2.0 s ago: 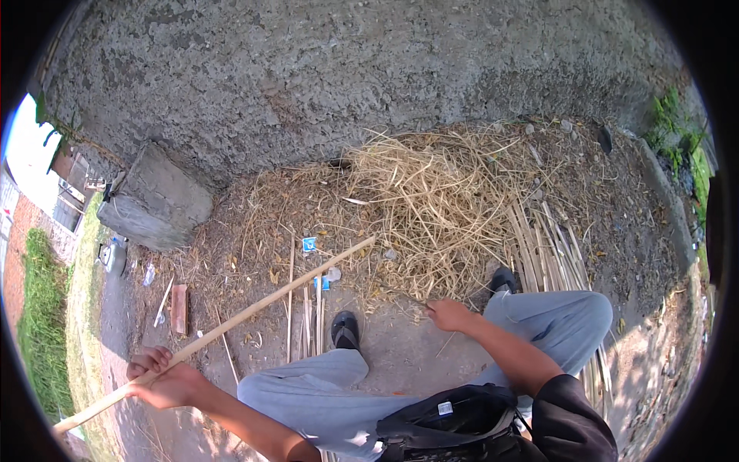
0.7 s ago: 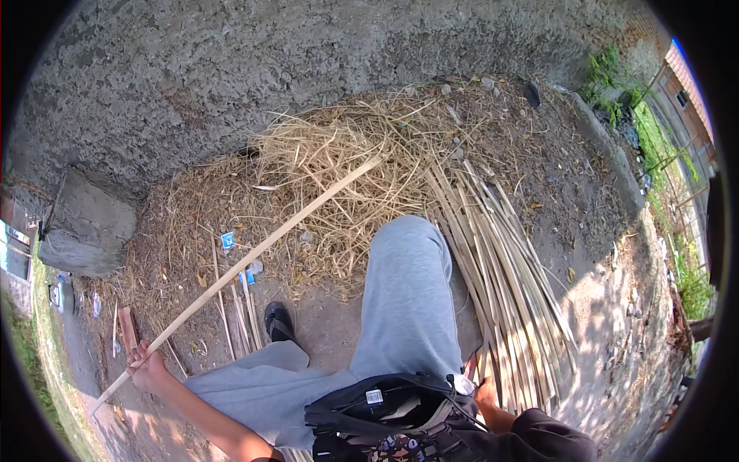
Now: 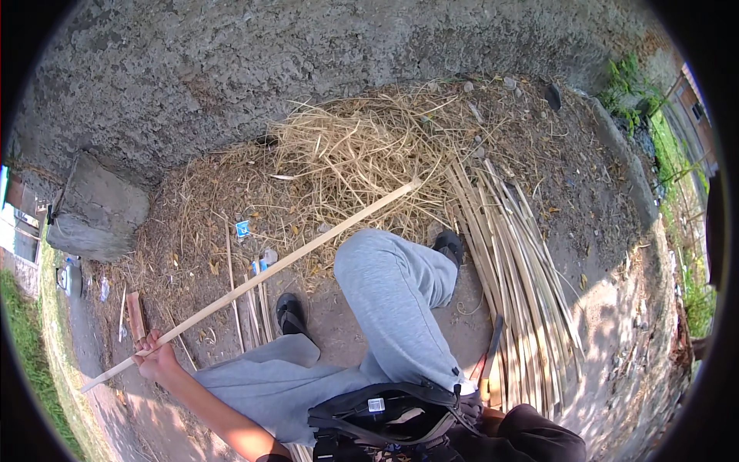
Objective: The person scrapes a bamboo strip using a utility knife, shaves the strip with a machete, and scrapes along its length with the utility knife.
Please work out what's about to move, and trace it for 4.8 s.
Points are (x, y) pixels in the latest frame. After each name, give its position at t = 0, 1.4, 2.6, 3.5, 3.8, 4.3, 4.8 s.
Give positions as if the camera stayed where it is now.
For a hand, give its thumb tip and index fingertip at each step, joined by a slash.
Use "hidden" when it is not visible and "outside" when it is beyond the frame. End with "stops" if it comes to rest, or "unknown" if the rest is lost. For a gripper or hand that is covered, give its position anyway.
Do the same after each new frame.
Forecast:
long bamboo strip: (248, 285) (250, 273) (277, 236) (322, 227) (328, 235) (360, 214) (370, 191)
green utility knife: hidden (572, 187) (425, 206) (403, 220) (383, 235) (364, 248) (367, 240)
left hand: (133, 358)/(140, 349) (133, 348)/(140, 339) (152, 302)/(163, 290) (311, 248)/(287, 231) (303, 251)/(298, 243) (316, 215)/(305, 201) (348, 203)/(349, 197)
right hand: (482, 368)/(490, 362) (563, 181)/(573, 168) (408, 176)/(407, 172) (386, 193)/(387, 188) (361, 213)/(363, 205) (335, 232)/(335, 224) (321, 235)/(326, 216)

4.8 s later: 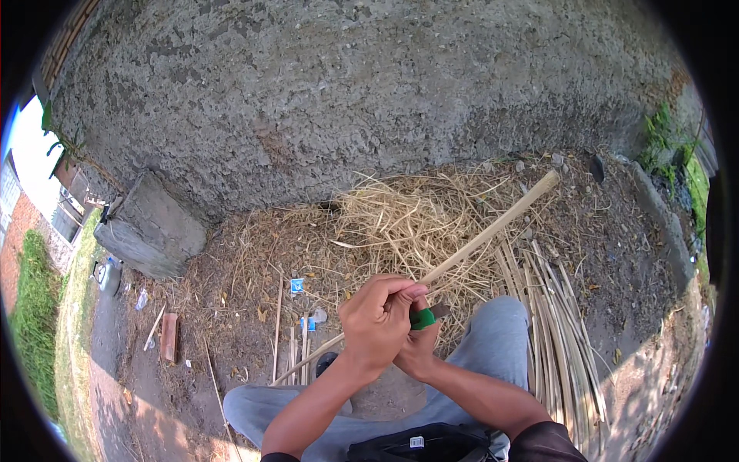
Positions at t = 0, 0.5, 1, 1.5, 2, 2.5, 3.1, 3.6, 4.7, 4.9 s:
long bamboo strip: (430, 278) (426, 277) (432, 249) (407, 279) (417, 296) (426, 292) (425, 306) (427, 300) (423, 295) (420, 296)
green utility knife: (421, 319) (429, 310) (504, 256) (489, 254) (479, 258) (483, 259) (495, 258) (496, 257) (488, 261) (485, 263)
left hand: (411, 288)/(413, 284) (362, 246)/(360, 252) (347, 311)/(328, 270) (342, 333)/(341, 331) (359, 336)/(369, 350) (351, 346)/(356, 340) (337, 382)/(344, 389) (331, 380)/(337, 384) (320, 378)/(326, 381) (318, 382)/(323, 384)
right hand: (383, 311)/(389, 295) (398, 297)/(402, 289) (505, 227)/(501, 224) (490, 215)/(482, 217) (471, 222)/(463, 220) (476, 223)/(472, 225) (491, 221)/(485, 221) (487, 225)/(483, 218) (479, 227)/(476, 219) (476, 231)/(472, 222)

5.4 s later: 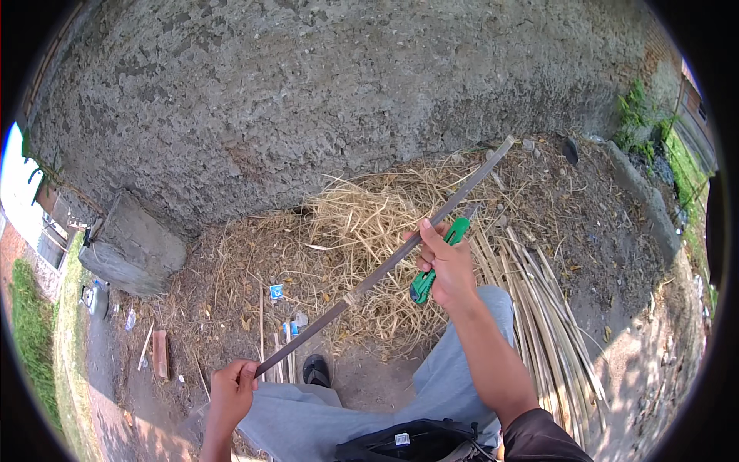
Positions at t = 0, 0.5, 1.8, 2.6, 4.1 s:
long bamboo strip: (367, 284) (331, 264) (328, 276) (371, 268) (365, 247)
green utility knife: (441, 255) (435, 256) (469, 248) (416, 265) (380, 318)
left hand: (252, 364)/(254, 373) (231, 318)/(216, 295) (301, 292)/(275, 278) (345, 312)/(322, 283) (335, 351)/(354, 360)
right hand: (427, 221)/(418, 223) (429, 217)/(412, 223) (473, 207)/(464, 209) (396, 244)/(397, 236) (374, 325)/(374, 309)

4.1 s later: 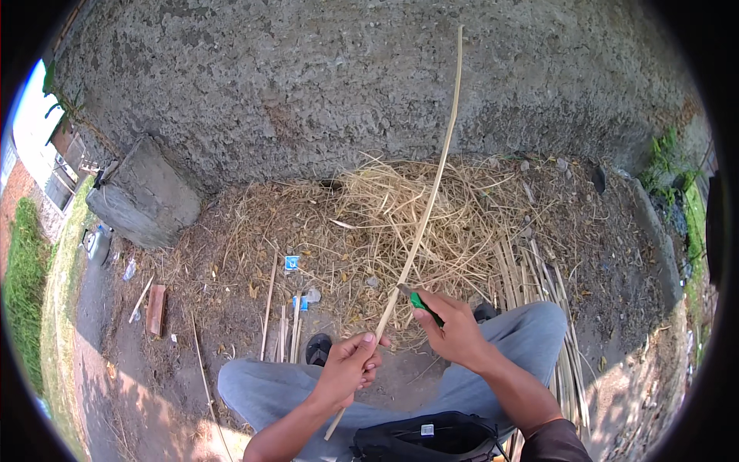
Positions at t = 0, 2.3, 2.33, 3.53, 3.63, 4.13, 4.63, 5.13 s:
long bamboo strip: (420, 231) (419, 244) (417, 245) (405, 239) (405, 238) (414, 234) (463, 278) (429, 268)
green utility knife: (425, 306) (421, 337) (416, 342) (397, 339) (396, 338) (411, 311) (502, 238) (429, 321)
left hand: (371, 335)/(388, 346) (371, 359)/(389, 366) (368, 356)/(386, 363) (367, 346)/(380, 354) (367, 344)/(379, 351) (366, 350)/(381, 354) (371, 393)/(382, 399) (363, 390)/(368, 396)
right hand: (418, 312)/(419, 296) (422, 329)/(429, 321) (414, 339)/(420, 328) (393, 345)/(392, 328) (392, 344)/(391, 327) (405, 315)/(406, 297) (493, 238)/(495, 229) (426, 319)/(433, 305)

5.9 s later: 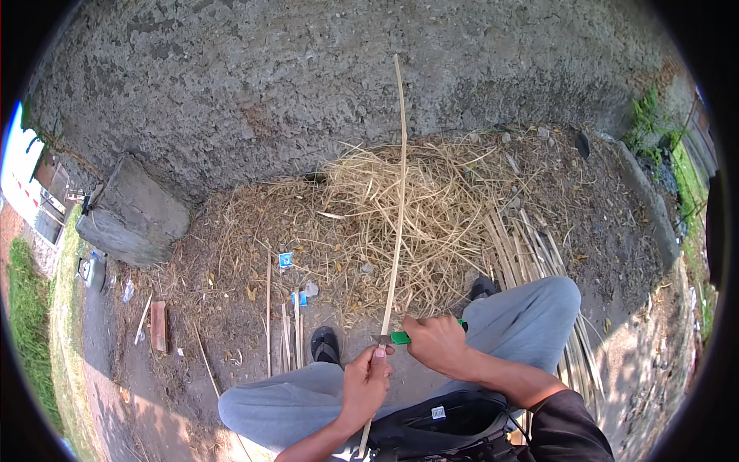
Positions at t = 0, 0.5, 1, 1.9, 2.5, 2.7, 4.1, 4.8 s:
long bamboo strip: (398, 240) (395, 240) (406, 232) (409, 250) (406, 255) (425, 258) (429, 247) (422, 249)
green utility knife: (420, 334) (419, 288) (423, 284) (450, 206) (451, 201) (477, 184) (465, 237) (455, 246)
left hand: (381, 351)/(391, 354) (382, 358)/(390, 356) (369, 365)/(379, 362) (366, 401)/(372, 390) (347, 425)/(347, 443) (344, 431)/(349, 447) (324, 384)/(303, 354) (387, 310)/(392, 310)
right hand: (413, 336)/(415, 333) (417, 279)/(418, 277) (424, 275)/(427, 276) (443, 203)/(443, 205) (443, 198)/(444, 201) (471, 182)/(472, 184) (448, 215)/(447, 222) (436, 232)/(429, 229)

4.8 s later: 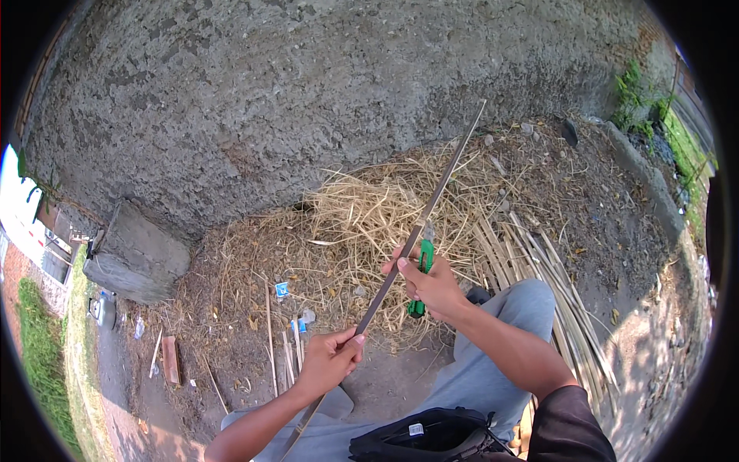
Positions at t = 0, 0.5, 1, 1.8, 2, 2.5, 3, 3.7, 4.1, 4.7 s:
long bamboo strip: (390, 277) (390, 277) (363, 290) (359, 263) (360, 254) (338, 250) (333, 248) (369, 267) (367, 280) (386, 286)
green utility knife: (423, 270) (425, 264) (407, 299) (398, 340) (394, 328) (385, 304) (380, 286) (425, 192) (429, 185) (452, 195)
left hand: (360, 338)/(368, 337) (341, 362)/(330, 340) (338, 389)/(352, 399) (352, 361)/(367, 373) (347, 352)/(362, 368) (340, 334)/(359, 350) (337, 331)/(354, 348) (347, 376)/(357, 391) (341, 401)/(351, 412) (340, 424)/(347, 429)
right hand: (401, 259)/(396, 257) (402, 249)/(397, 250) (394, 310)/(407, 306) (387, 335)/(390, 332) (384, 321)/(385, 314) (378, 299)/(381, 301) (372, 278)/(374, 279) (417, 186)/(420, 189) (418, 181)/(421, 184) (442, 190)/(445, 191)

